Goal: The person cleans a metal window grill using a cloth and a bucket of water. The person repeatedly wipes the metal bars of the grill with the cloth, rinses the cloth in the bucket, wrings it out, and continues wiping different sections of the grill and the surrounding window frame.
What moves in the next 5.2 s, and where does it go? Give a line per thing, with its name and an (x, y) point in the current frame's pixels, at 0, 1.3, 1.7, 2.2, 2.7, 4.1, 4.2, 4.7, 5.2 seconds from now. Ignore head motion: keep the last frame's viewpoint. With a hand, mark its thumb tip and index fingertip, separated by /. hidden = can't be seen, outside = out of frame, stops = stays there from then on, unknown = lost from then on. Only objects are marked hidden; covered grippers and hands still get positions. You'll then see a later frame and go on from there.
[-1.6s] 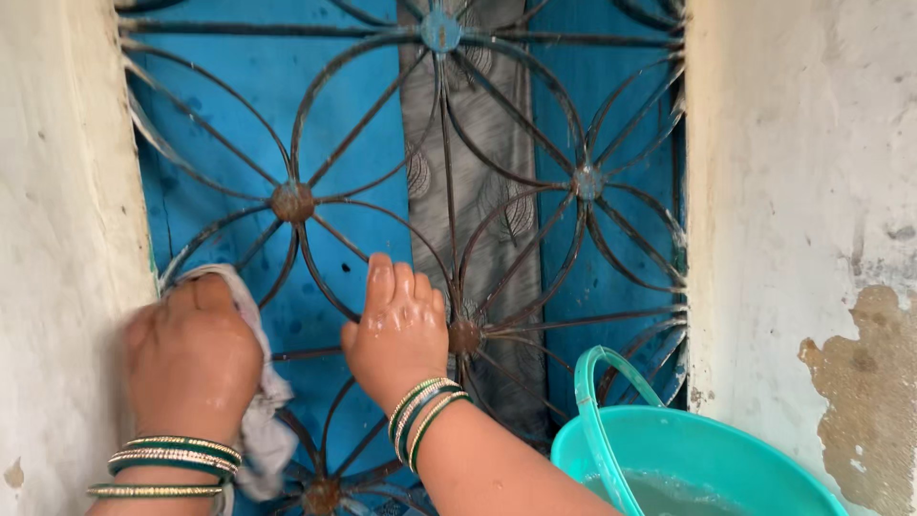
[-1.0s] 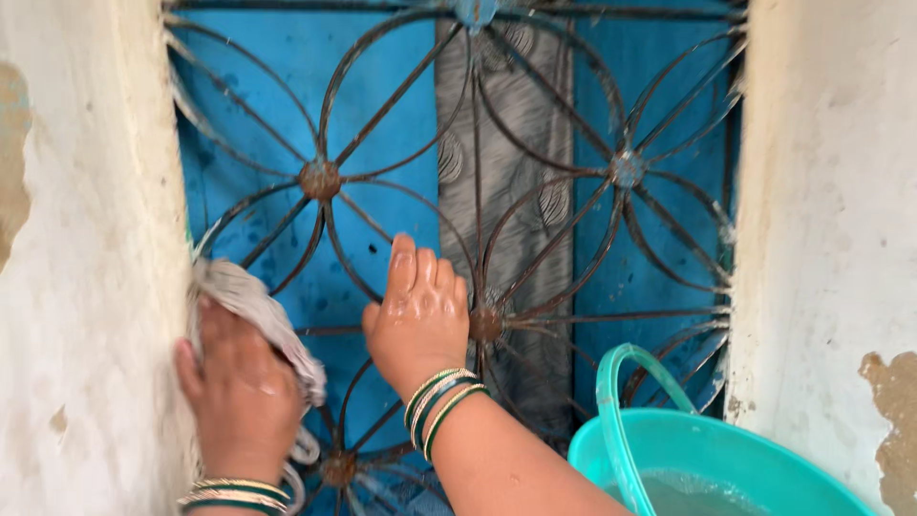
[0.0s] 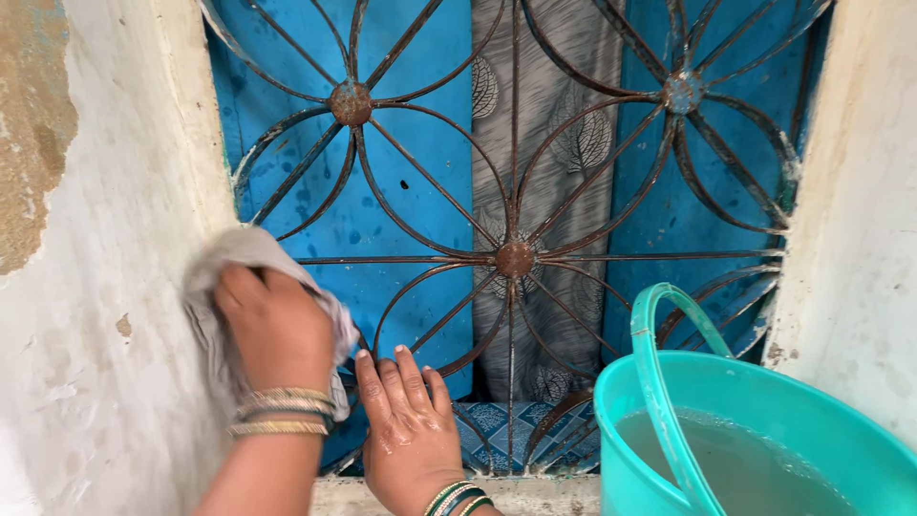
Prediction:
grey cloth: (258, 308) (294, 367) (332, 392) (324, 432) (300, 399) (321, 490) (344, 463) (359, 466) (377, 468)
left hand: (289, 292)/(276, 279) (300, 297)/(302, 301) (308, 327)/(312, 326) (311, 373)/(309, 359) (272, 339)/(270, 320) (302, 446)/(293, 431) (342, 416)/(346, 410) (346, 413)/(339, 390) (368, 424)/(351, 399)
right hand: (379, 430)/(368, 356) (389, 425)/(370, 362) (391, 423)/(374, 360) (388, 422)/(374, 363) (393, 425)/(374, 364) (376, 398)/(363, 356) (376, 402)/(363, 360) (385, 392)/(370, 356) (416, 472)/(388, 417)

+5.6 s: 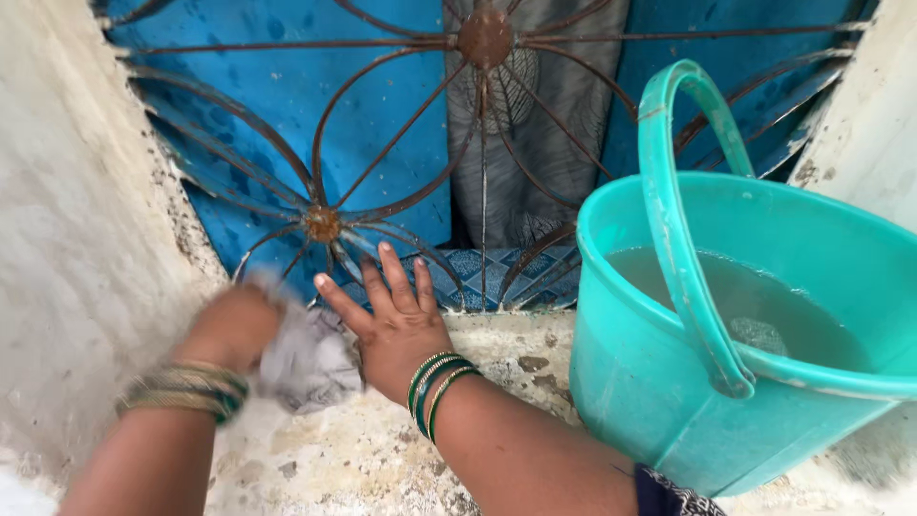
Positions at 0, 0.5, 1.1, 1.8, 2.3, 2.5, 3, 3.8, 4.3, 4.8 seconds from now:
grey cloth: (304, 351) (320, 324) (333, 358) (350, 300) (300, 294) (253, 235) (335, 336) (312, 264) (362, 309) (353, 333)
left hand: (280, 303)/(272, 300) (310, 293)/(314, 275) (310, 348)/(301, 329) (325, 278)/(332, 266) (279, 325)/(265, 232) (257, 286)/(215, 188) (284, 298)/(281, 265) (265, 80)/outside (246, 97)/(234, 43) (231, 98)/(229, 35)
right hand: (369, 331)/(325, 278) (345, 342)/(326, 292) (380, 343)/(378, 288) (382, 345)/(365, 296) (384, 337)/(366, 318) (320, 369)/(297, 343) (428, 263)/(428, 259) (234, 306)/(255, 290) (350, 321)/(366, 335) (357, 352)/(381, 337)

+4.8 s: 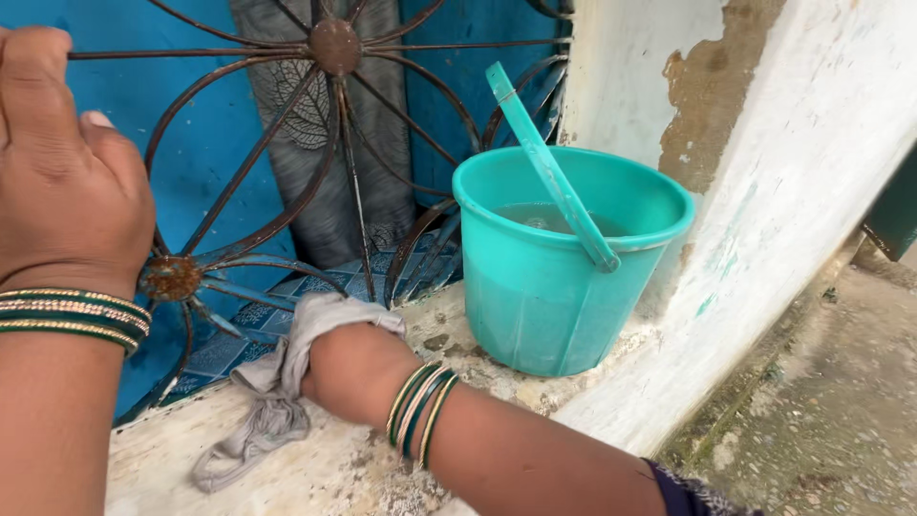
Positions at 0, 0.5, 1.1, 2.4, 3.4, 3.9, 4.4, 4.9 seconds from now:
grey cloth: (294, 365) (244, 341) (285, 366) (290, 366) (330, 311) (283, 264) (331, 166) (196, 223)
left hand: (81, 155)/(71, 85) (111, 168)/(92, 109) (118, 149)/(71, 89) (115, 161)/(86, 107) (101, 120)/(68, 73) (93, 136)/(11, 75) (43, 155)/outside outside
right hand: (308, 379)/(321, 359) (226, 384)/(226, 377) (233, 411)/(244, 391) (287, 418)/(298, 399) (304, 329)/(301, 302) (195, 305)/(228, 310) (284, 206)/(291, 200) (89, 310)/(90, 285)

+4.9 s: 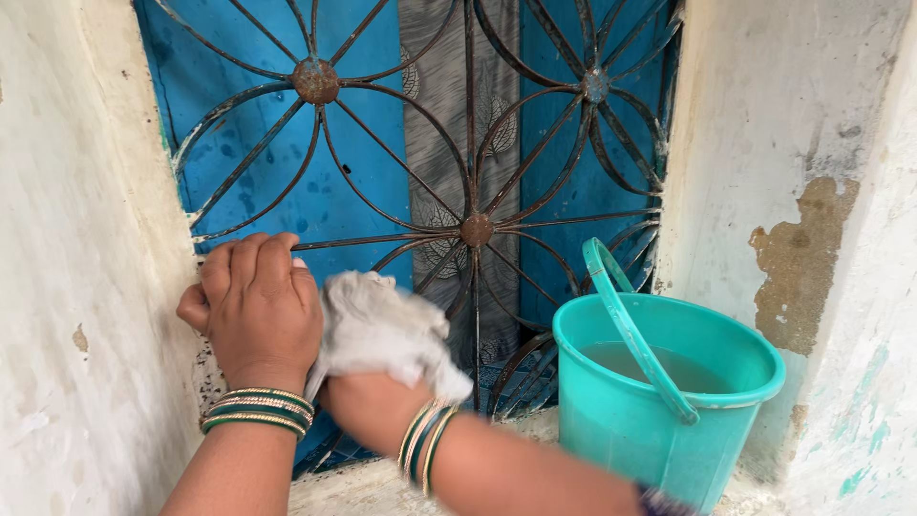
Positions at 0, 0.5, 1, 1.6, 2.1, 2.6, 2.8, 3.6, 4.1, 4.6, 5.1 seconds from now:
grey cloth: (380, 333) (414, 292) (376, 425) (346, 430) (389, 385) (386, 411) (387, 410) (382, 394) (377, 447) (378, 385) (353, 406)
left hand: (288, 268)/(289, 250) (307, 271)/(296, 257) (283, 348)/(247, 287) (266, 365)/(210, 322) (362, 400)/(376, 374) (364, 386)/(376, 363) (379, 385)/(375, 357) (369, 409)/(373, 399) (360, 427)/(369, 416) (371, 399)/(378, 389) (337, 394)/(342, 369)
right hand: (319, 381)/(319, 365) (363, 333)/(370, 326) (340, 454)/(328, 391) (318, 472)/(304, 415) (416, 334)/(384, 328) (400, 377)/(395, 367) (405, 374)/(408, 356) (412, 371)/(402, 356) (410, 373)/(403, 364) (406, 373)/(399, 360) (410, 380)/(396, 361)

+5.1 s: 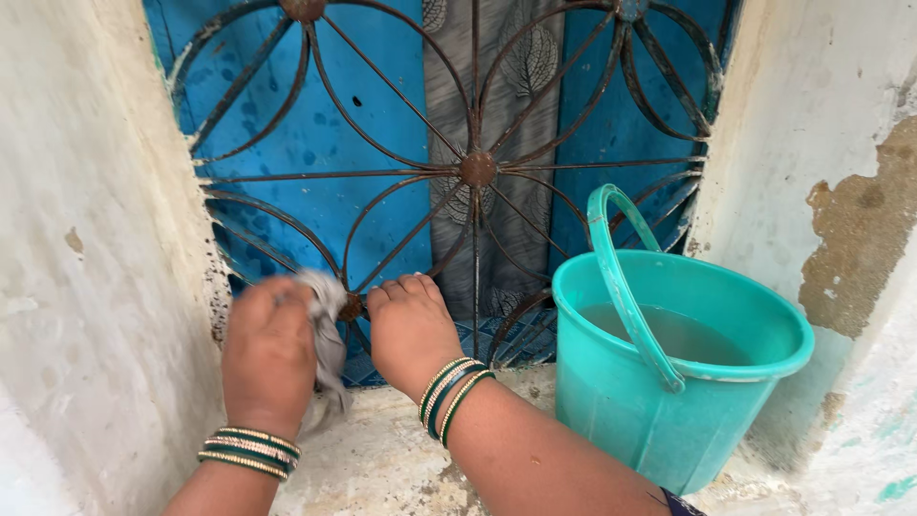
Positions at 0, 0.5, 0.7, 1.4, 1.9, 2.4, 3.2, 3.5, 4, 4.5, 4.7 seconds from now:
grey cloth: (322, 337) (277, 275) (294, 292) (670, 277) (739, 209) (592, 247) (351, 271) (329, 291) (298, 377) (314, 417) (316, 428)
teal plastic bucket: (669, 367) (669, 367) (669, 367) (669, 367) (669, 367) (645, 343) (301, 358) (278, 376) (292, 404) stops
left hand: (306, 323)/(314, 300) (262, 299)/(266, 273) (284, 288)/(277, 265) (653, 256)/(669, 241) (721, 159)/(736, 135) (618, 181)/(582, 238) (332, 173)/(311, 184) (300, 190)/(301, 194) (281, 300)/(286, 304) (277, 362)/(273, 366) (275, 365)/(269, 370)
right hand: (385, 319)/(375, 298) (374, 333)/(375, 305) (373, 332)/(379, 276) (625, 344)/(608, 273) (672, 307)/(684, 277) (635, 313)/(656, 267) (375, 235)/(389, 167) (333, 207)/(335, 205) (332, 346)/(308, 347) (328, 356)/(295, 343) (328, 352)/(294, 327)

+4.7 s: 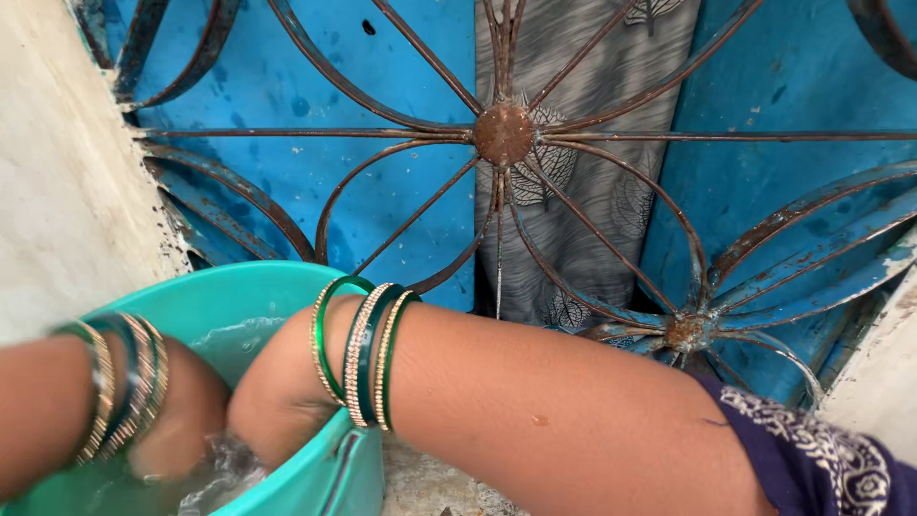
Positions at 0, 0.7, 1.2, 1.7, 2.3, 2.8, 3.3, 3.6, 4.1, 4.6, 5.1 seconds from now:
grey cloth: (226, 473) (175, 182) (102, 195) (65, 348) (92, 369) (98, 370) (87, 331) (94, 222) (503, 254) outside outside
left hand: (224, 367)/(229, 367) (79, 47)/(146, 78) (119, 222)/(203, 234) (109, 206)/(179, 223) (115, 201)/(172, 259) (132, 207)/(184, 253) (121, 205)/(175, 228) outside/(55, 191) (326, 30)/(251, 7) unknown
right hand: (223, 392)/(218, 337) (176, 216)/(180, 246) (64, 73)/(81, 110) outside/(32, 208) outside/(65, 248) outside/(73, 250) outside/(47, 221) outside/(88, 15) outside outside (677, 131)/(688, 11)

